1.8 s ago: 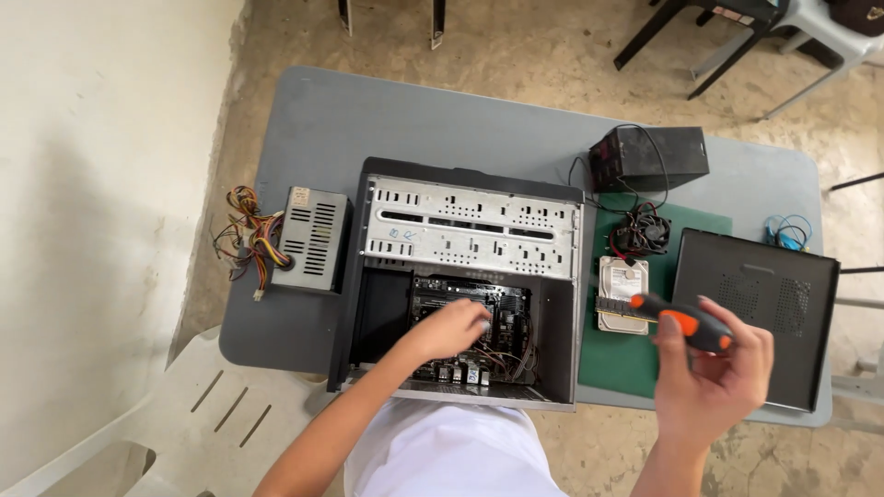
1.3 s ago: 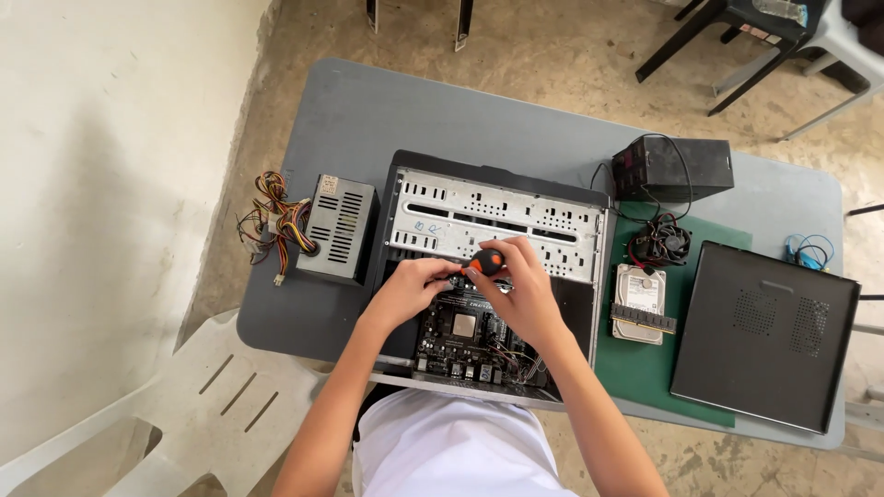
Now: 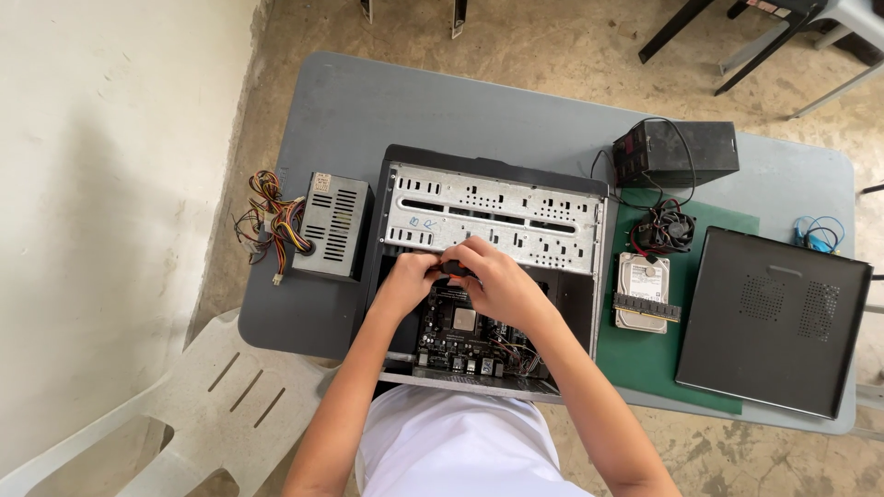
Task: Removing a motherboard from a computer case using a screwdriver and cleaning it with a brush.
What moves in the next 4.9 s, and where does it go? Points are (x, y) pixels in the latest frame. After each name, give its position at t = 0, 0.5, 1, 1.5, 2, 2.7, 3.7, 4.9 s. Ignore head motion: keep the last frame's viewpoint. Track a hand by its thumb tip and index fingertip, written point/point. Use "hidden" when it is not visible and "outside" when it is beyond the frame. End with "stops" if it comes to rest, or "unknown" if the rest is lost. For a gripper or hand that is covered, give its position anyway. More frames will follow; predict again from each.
left hand: (436, 275)/(442, 271) (440, 273)/(436, 276) (441, 277)/(435, 283) (445, 274)/(424, 274) (445, 271)/(430, 264) (434, 270)/(438, 248) (451, 274)/(447, 249) (432, 271)/(428, 246)
right hand: (460, 278)/(446, 259) (442, 280)/(444, 256) (436, 286)/(428, 271) (432, 277)/(435, 254) (431, 280)/(428, 260) (448, 269)/(420, 247) (451, 281)/(429, 244) (441, 266)/(442, 238)

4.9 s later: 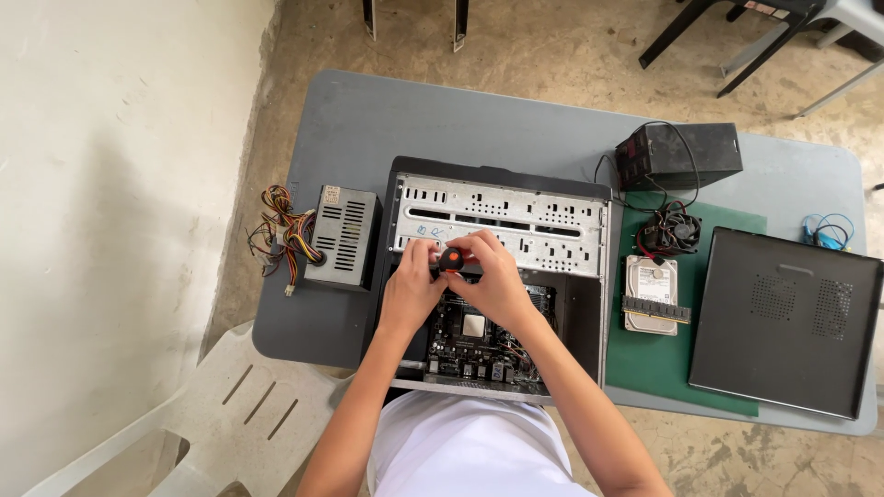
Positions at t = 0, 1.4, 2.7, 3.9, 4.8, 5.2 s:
orange and black screwdriver: (449, 261) (568, 300) (546, 287) (510, 288) (525, 294) (579, 303)
grey power supply with coloured wires: (343, 239) (343, 239) (356, 142) stops
small dark screw: hidden (458, 290) hidden (334, 229) (339, 235) (342, 234)
left hand: (440, 279)/(435, 254) (445, 291)/(453, 283) (372, 180)/(379, 183) (335, 234)/(339, 224) (335, 235)/(339, 233) (334, 242)/(334, 232)
right hand: (448, 273)/(448, 246) (571, 313)/(608, 279) (535, 292)/(535, 259) (501, 291)/(498, 260) (515, 296)/(513, 268) (560, 301)/(563, 281)

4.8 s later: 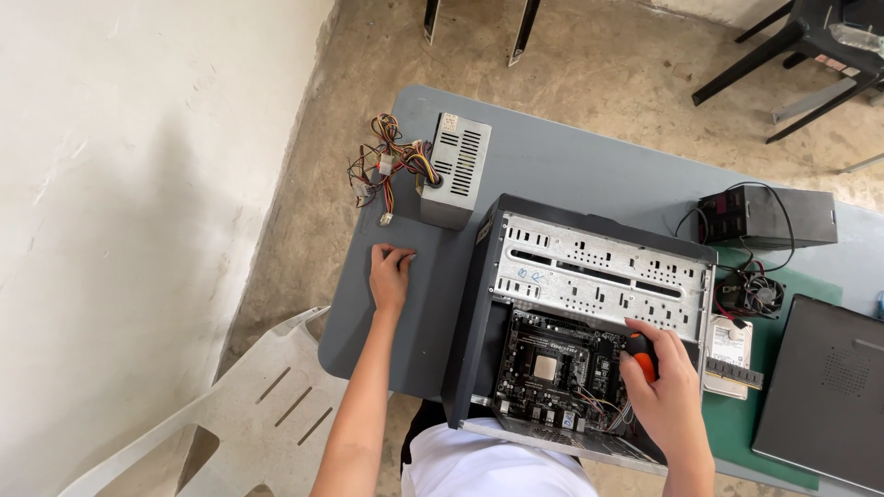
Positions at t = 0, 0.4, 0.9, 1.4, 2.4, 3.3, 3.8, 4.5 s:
orange and black screwdriver: (641, 358) (715, 382) (687, 411) (689, 400) (735, 463) (693, 458) (691, 464) (674, 447)
bundle of thin case wires: (599, 407) (599, 407) (599, 407) (599, 407) (624, 388) (626, 375) (633, 376) (641, 371)
left hand: (409, 254)/(412, 252) (406, 260)/(407, 251) (464, 295)/(465, 284) (565, 362)/(585, 356) (602, 402)/(627, 417) (581, 386)/(607, 390) (581, 398)/(609, 393) (662, 446)/(673, 455)
right hand: (630, 359)/(626, 328) (692, 376)/(696, 355) (673, 417)/(692, 393) (692, 405)/(698, 386) (742, 470)/(749, 454) (694, 463)/(697, 451) (682, 472)/(681, 448) (740, 490)/(674, 440)

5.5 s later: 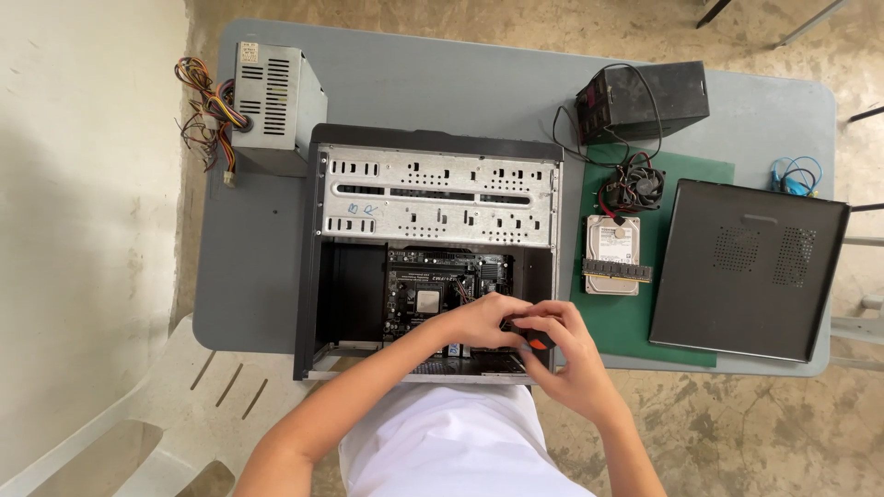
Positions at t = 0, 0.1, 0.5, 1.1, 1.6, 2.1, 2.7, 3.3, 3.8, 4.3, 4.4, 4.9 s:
orange and black screwdriver: (529, 335) (523, 327) (532, 340) (533, 334) (528, 327) (535, 322) (532, 322) (568, 334) (588, 336) (634, 351) (640, 352) (601, 350)
small dark screw: hidden hidden hidden hidden hidden hidden hidden hidden (514, 318) (390, 287) (293, 248) (276, 222)
left hand: (522, 342)/(535, 331) (526, 345)/(531, 325) (523, 357)/(525, 338) (528, 364)/(541, 327) (524, 350)/(529, 348) (522, 341)/(537, 330) (499, 331)/(516, 328) (514, 290)/(523, 327) (510, 319)/(525, 318) (374, 289)/(393, 278) (289, 253)/(298, 235) (273, 215)/(280, 212)
right hand: (523, 349)/(515, 325) (515, 347)/(516, 317) (518, 352)/(523, 316) (521, 343)/(524, 302) (528, 341)/(522, 302) (526, 339)/(537, 306) (517, 333)/(529, 302) (564, 347)/(590, 312) (587, 350)/(622, 315) (648, 356)/(706, 333) (659, 353)/(722, 335) (629, 349)/(694, 344)

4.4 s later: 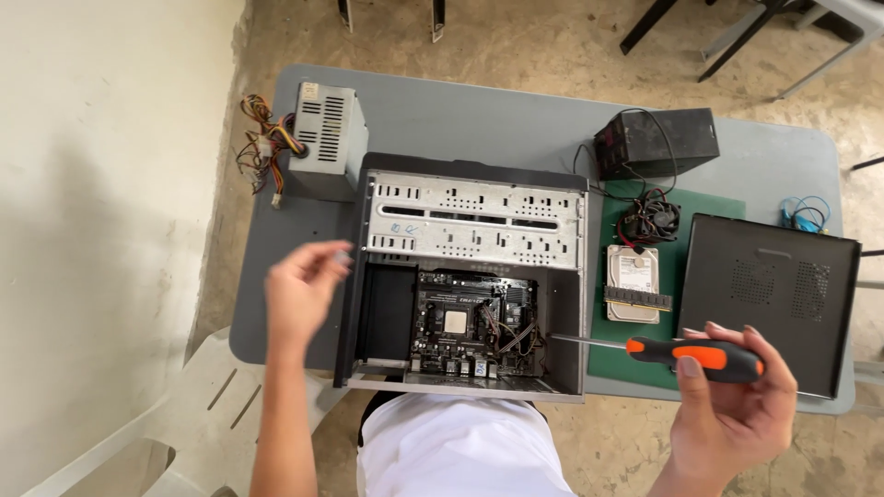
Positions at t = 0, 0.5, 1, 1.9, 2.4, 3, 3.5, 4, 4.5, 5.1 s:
orange and black screwdriver: (671, 355) (628, 351) (579, 345) (553, 351) (546, 326) (628, 362) (604, 308) (593, 309) stops
small dark screw: (349, 253) (320, 239) stops
left hand: (338, 262)/(347, 246) (311, 235)/(317, 232) (310, 237)/(315, 233) (283, 251)/(285, 242) (366, 300)/(400, 272) (606, 334)/(624, 328) (511, 299)/(515, 289) (483, 293)/(485, 286) (459, 288)/(463, 282) (425, 293)/(415, 291)
right hand: (689, 354)/(749, 337) (663, 346)/(724, 338) (619, 335)/(671, 325) (595, 347)/(648, 339) (605, 344)/(612, 336) (611, 376)/(596, 382) (586, 331)/(594, 325) (574, 331)/(595, 319) (560, 347)/(558, 327) (586, 337)/(586, 338)

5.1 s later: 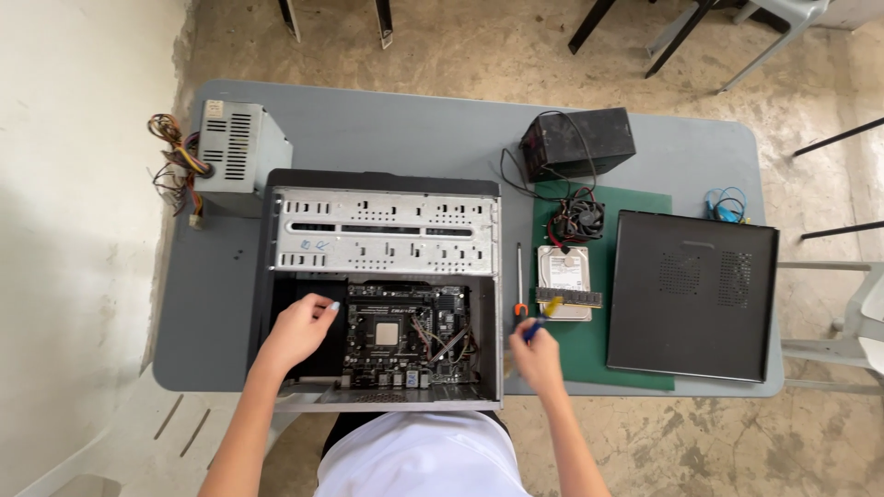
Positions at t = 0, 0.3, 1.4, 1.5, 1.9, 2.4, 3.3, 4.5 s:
blue and yellow brush: (536, 327) (572, 348) (454, 295) (457, 297) (455, 296) (454, 295) (458, 294) (530, 304)
left hand: (337, 308)/(331, 306) (340, 316)/(333, 311) (378, 333)/(360, 327) (377, 337)/(363, 335) (367, 336)/(354, 331) (359, 336)/(350, 329) (349, 333)/(346, 321) (351, 321)/(349, 324)
right hand: (512, 339)/(514, 341) (546, 352)/(542, 363) (449, 311)/(476, 300) (451, 315)/(475, 312) (449, 318)/(467, 321) (447, 314)/(467, 318) (456, 315)/(460, 323) (518, 319)/(507, 324)

